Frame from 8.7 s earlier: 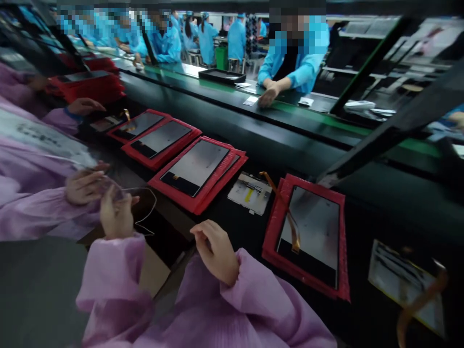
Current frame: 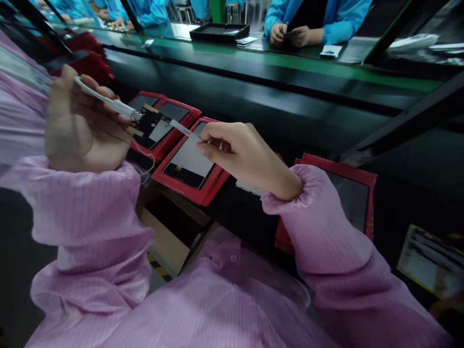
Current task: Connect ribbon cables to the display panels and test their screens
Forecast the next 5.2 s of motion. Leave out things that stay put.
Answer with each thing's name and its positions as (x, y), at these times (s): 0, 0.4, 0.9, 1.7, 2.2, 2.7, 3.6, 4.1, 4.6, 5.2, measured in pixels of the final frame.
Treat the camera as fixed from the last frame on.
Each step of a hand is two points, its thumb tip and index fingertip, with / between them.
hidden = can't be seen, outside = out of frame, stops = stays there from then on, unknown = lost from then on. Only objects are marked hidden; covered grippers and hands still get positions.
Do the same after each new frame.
white cable with small circuit board and ribbon: (144, 120) (212, 123) (233, 121) (236, 120) (238, 125) (238, 130) stops
left hand: (67, 69)/(90, 87) (182, 140)/(196, 145) (250, 171)/(256, 168) (270, 149)/(268, 156) (257, 166)/(259, 163) (257, 166)/(260, 161) stops
right hand: (200, 148)/(202, 157) (233, 148)/(238, 155) (244, 140)/(250, 146) (266, 147)/(268, 149) (268, 151)/(266, 150) (269, 152)/(269, 151) stops

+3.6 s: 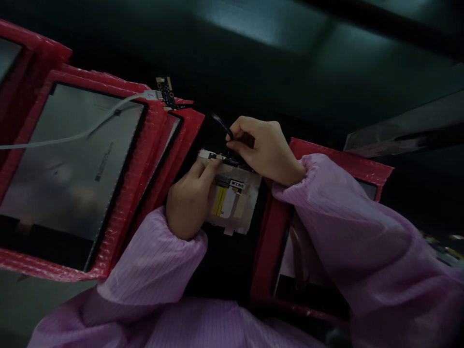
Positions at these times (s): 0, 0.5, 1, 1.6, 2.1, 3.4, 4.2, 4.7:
white cable with small circuit board and ribbon: (166, 94) (165, 94) (164, 94) (164, 95) (160, 91) (158, 91) (156, 91) (142, 79)
right hand: (230, 144)/(228, 145) (230, 143)/(230, 146) (229, 143)/(230, 145) (230, 144)/(230, 146) (231, 143)/(234, 146) (234, 145)/(236, 147) (234, 144)/(239, 147) (234, 138)/(230, 128)

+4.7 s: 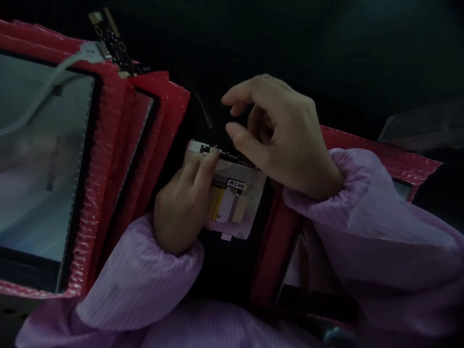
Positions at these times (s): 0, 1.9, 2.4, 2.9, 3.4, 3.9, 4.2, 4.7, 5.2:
tablet display panel: (312, 276) (367, 337) (326, 286) (287, 257) (256, 236) (287, 225) hidden hidden hidden
left hand: (205, 175)/(218, 151) (230, 241)/(232, 218) unknown

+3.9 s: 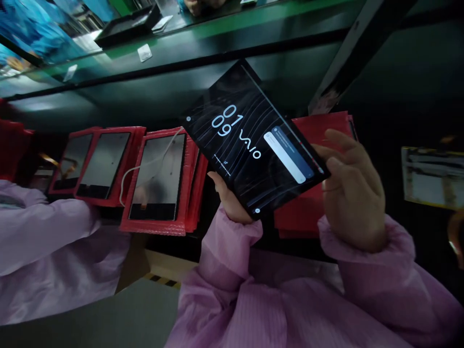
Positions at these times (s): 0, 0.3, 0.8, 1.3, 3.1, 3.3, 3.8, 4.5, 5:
tablet display panel: (252, 140) (235, 136) (224, 125) (216, 131) (273, 162) (296, 155) (299, 175) (305, 168) (306, 168)
left hand: (209, 170)/(234, 147) (207, 169)/(220, 149) (202, 154)/(219, 132) (200, 158)/(213, 137) (268, 159)/(292, 152) (295, 151)/(316, 167) (230, 160)/(232, 158) (237, 153)/(234, 150) (236, 154)/(233, 150)
right hand: (326, 161)/(326, 136) (320, 148)/(324, 117) (307, 155)/(291, 124) (284, 159)/(275, 128) (321, 114)/(324, 81) (289, 89)/(284, 84) (285, 107)/(287, 101) (282, 108)/(287, 102) (281, 108)/(287, 101)

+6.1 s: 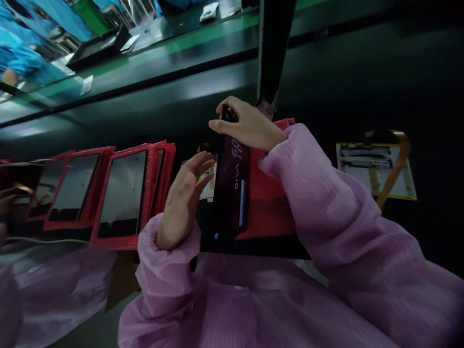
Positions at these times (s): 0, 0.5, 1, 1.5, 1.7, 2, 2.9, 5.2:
tablet display panel: (233, 174) (234, 180) (226, 180) (194, 151) (211, 144) (215, 154) (220, 158) hidden
left hand: (193, 170)/(204, 155) (234, 168)/(231, 139) (222, 172)/(221, 146) (164, 158)/(189, 147) (182, 147)/(211, 138) (179, 151)/(218, 144) (185, 160)/(212, 150) unknown
right hand: (209, 123)/(217, 116) (216, 122)/(221, 114) (231, 102)/(239, 90) (201, 155)/(223, 117) (212, 153)/(246, 106) (241, 151)/(260, 115) (210, 191)/(213, 121) unknown

